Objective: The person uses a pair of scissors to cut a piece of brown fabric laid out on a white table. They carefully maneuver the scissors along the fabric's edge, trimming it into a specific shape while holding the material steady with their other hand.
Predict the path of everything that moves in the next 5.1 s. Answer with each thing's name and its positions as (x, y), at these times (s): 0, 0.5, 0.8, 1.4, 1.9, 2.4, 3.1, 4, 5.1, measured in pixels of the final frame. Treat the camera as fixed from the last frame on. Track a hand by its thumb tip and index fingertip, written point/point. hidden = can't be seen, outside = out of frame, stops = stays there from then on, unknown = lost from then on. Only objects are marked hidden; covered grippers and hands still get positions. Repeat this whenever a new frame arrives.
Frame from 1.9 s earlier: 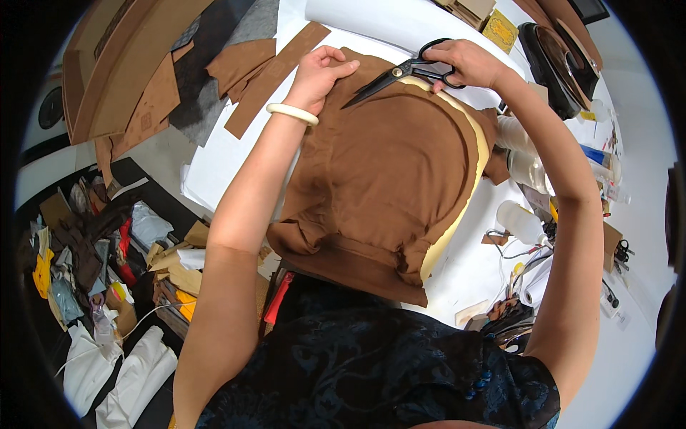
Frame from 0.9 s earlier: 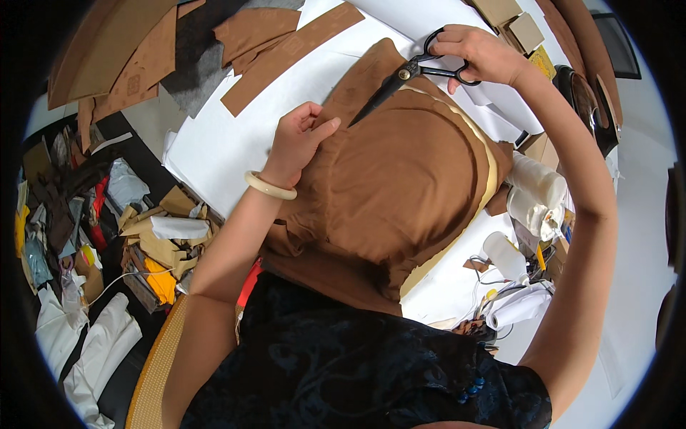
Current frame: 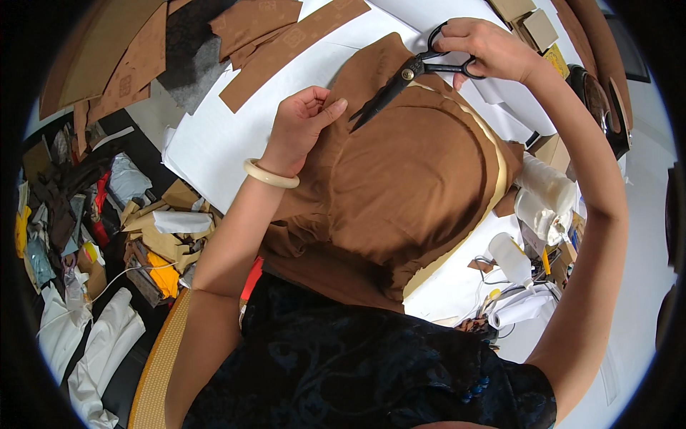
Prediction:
black tailor's scissors: (411, 72) (389, 86) (387, 83) (375, 94) (369, 100) (354, 113) (350, 130) (337, 147) (331, 164)
large brown fabric piece: (394, 182) (395, 186) (394, 186) (392, 190) (392, 190) (389, 198) (391, 200) (387, 203) (389, 206)
left hand: (344, 103)/(340, 103) (343, 106)/(340, 102) (340, 105)/(339, 103) (323, 138)/(318, 136) (321, 139)/(315, 137) (313, 172)/(307, 168) (308, 201)/(295, 188) (307, 207)/(293, 194) (302, 193)/(293, 175)
right hand: (466, 69)/(441, 48) (448, 75)/(417, 58) (448, 63)/(420, 55) (439, 75)/(403, 61) (425, 83)/(399, 70) (406, 108)/(396, 79) (400, 125)/(383, 93) (386, 134)/(369, 105) (372, 146)/(360, 121)

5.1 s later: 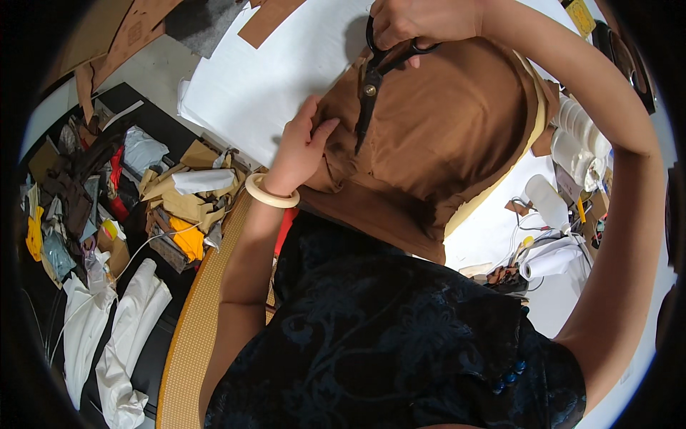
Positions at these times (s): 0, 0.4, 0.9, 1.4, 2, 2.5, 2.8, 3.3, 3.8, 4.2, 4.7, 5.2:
black tailor's scissors: (371, 86) (379, 97) (394, 104) (418, 141) (407, 143) (405, 135) (399, 137) (384, 130) (397, 135) (388, 140) (382, 154) (383, 155)
large brown fabric piece: (431, 134) (431, 136) (426, 140) (422, 135) (424, 129) (422, 124) (417, 128) (414, 137) (416, 141) (411, 142) (415, 133) (416, 129)
left hand: (337, 123)/(326, 105) (343, 152)/(333, 140) (340, 145)/(325, 137) (336, 142)/(331, 129) (339, 135)/(345, 117) (333, 135)/(335, 115) (318, 149)/(322, 124) (318, 155)/(327, 127) (317, 166)/(323, 132) (315, 162)/(323, 128) (313, 154)/(321, 126) (309, 155)/(316, 128)
right hand: (414, 67)/(399, 42) (428, 86)/(408, 56) (445, 110)/(436, 80) (458, 164)/(458, 138) (448, 164)/(442, 142) (450, 152)/(443, 137) (446, 150)/(439, 133) (432, 130)/(431, 118) (441, 150)/(440, 122) (427, 166)/(427, 131) (413, 184)/(426, 155) (413, 185)/(426, 159)

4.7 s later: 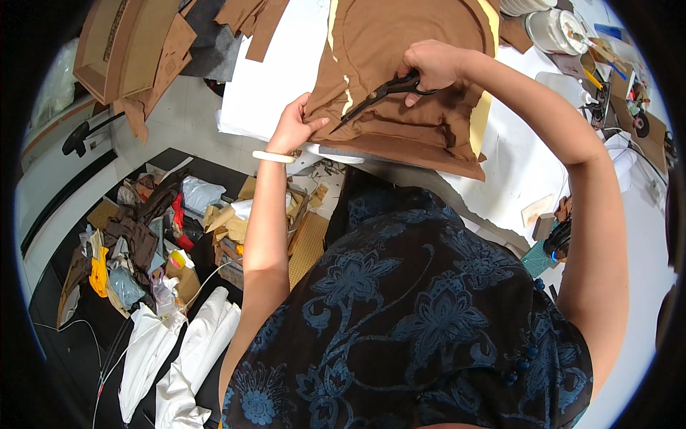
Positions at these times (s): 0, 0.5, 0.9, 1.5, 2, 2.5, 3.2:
black tailor's scissors: (376, 94) (379, 96) (381, 103) (371, 113) (369, 117) (366, 112) (356, 115)
large brown fabric piece: (403, 75) (402, 72) (403, 70) (403, 71) (402, 71) (403, 70) (406, 60)
left hand: (328, 121)/(327, 99) (325, 123)/(324, 101) (322, 121)/(320, 105) (319, 119)/(316, 105) (313, 114)/(310, 103) (313, 113)/(309, 103) (295, 97)/(294, 88)
right hand: (412, 107)/(415, 83) (414, 110)/(418, 87) (416, 122)/(419, 95) (400, 132)/(408, 112) (397, 136)/(407, 114) stops

